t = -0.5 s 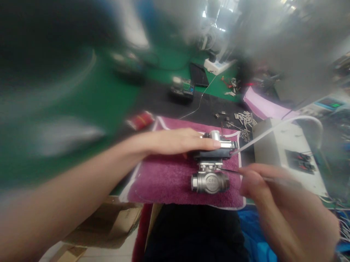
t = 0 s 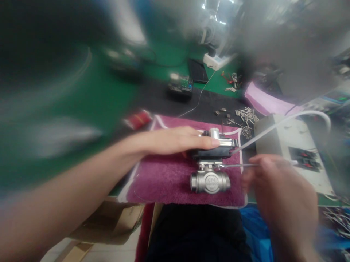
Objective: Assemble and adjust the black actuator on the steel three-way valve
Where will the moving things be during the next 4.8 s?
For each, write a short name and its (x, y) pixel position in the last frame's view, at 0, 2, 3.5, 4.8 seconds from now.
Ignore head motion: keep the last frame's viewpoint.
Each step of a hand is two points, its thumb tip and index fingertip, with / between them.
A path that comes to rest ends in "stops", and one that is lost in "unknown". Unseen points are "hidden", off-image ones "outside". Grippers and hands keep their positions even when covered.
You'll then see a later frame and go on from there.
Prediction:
silver open-end wrench: (256, 165) (267, 170) (246, 162) (259, 163)
left hand: (220, 144)/(217, 153) (222, 139)/(219, 153) (225, 137)/(217, 149) (224, 137)/(218, 149)
right hand: (262, 162)/(251, 166) (282, 166)/(290, 170) (284, 170)/(262, 171) (275, 172)/(269, 172)

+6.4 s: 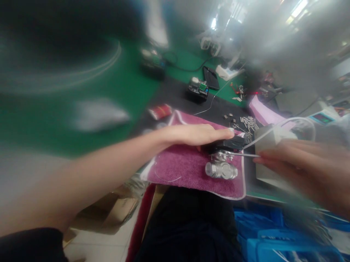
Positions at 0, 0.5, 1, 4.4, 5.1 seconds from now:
black actuator on steel three-way valve: (223, 154) (219, 161) (224, 153) hidden (227, 153)
left hand: (235, 134)/(226, 146) (226, 136)/(221, 146) (234, 132)/(219, 147) unknown
right hand: (264, 163)/(260, 163) (245, 152)/(242, 160) (244, 154)/(258, 157) (262, 135)/(258, 143) (295, 144)/(282, 152)

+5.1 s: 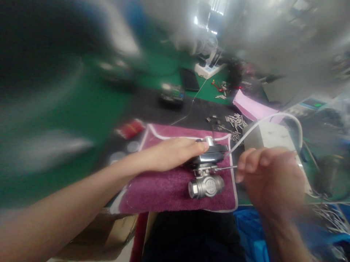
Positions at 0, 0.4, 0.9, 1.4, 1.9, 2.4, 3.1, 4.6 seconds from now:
black actuator on steel three-way valve: (207, 168) (207, 168) (208, 168) (207, 168) (207, 167) (220, 169) (253, 178) (211, 170)
silver open-end wrench: (235, 167) (244, 165) (223, 170) (219, 170) (235, 171) (233, 175) stops
left hand: (209, 143)/(205, 156) (209, 143)/(202, 158) (210, 142)/(198, 158) (208, 143)/(201, 156) (217, 152)/(204, 161) (221, 138)/(216, 150) (237, 146)/(248, 151) (196, 201)/(204, 148)
right hand: (278, 153)/(264, 166) (254, 157)/(248, 157) (228, 155)/(239, 171) (228, 153)/(235, 170) (241, 182)/(238, 172) (258, 241)/(233, 193) (277, 235)/(272, 186) (212, 198)/(201, 184)

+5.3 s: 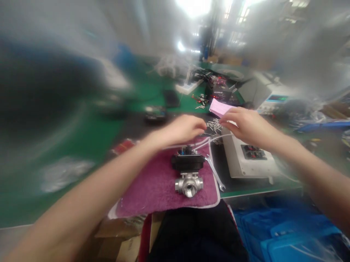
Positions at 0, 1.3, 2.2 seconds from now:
right hand: (224, 124)/(221, 126) (211, 137)/(212, 138) (211, 137)/(211, 136)

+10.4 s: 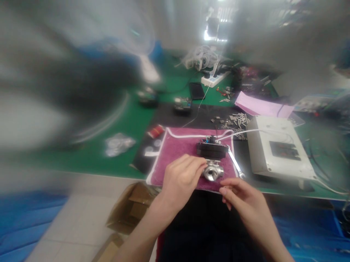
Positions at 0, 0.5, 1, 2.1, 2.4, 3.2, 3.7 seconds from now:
black actuator on steel three-way valve: (212, 159) (213, 159) (214, 158) (215, 151) stops
small metal washer: hidden (217, 188) (210, 184) hidden hidden hidden hidden
left hand: (204, 167)/(206, 166) (200, 169)/(207, 167) (197, 168)/(206, 168) (202, 159)/(205, 159) (201, 165)/(205, 165) (202, 163)/(206, 162) (205, 162)/(208, 161)
right hand: (222, 187)/(221, 184) (215, 190)/(217, 187) (210, 187)/(210, 182) (210, 158)/(212, 160) (211, 162)/(212, 160) (213, 161)/(212, 158) (213, 164)/(212, 157)

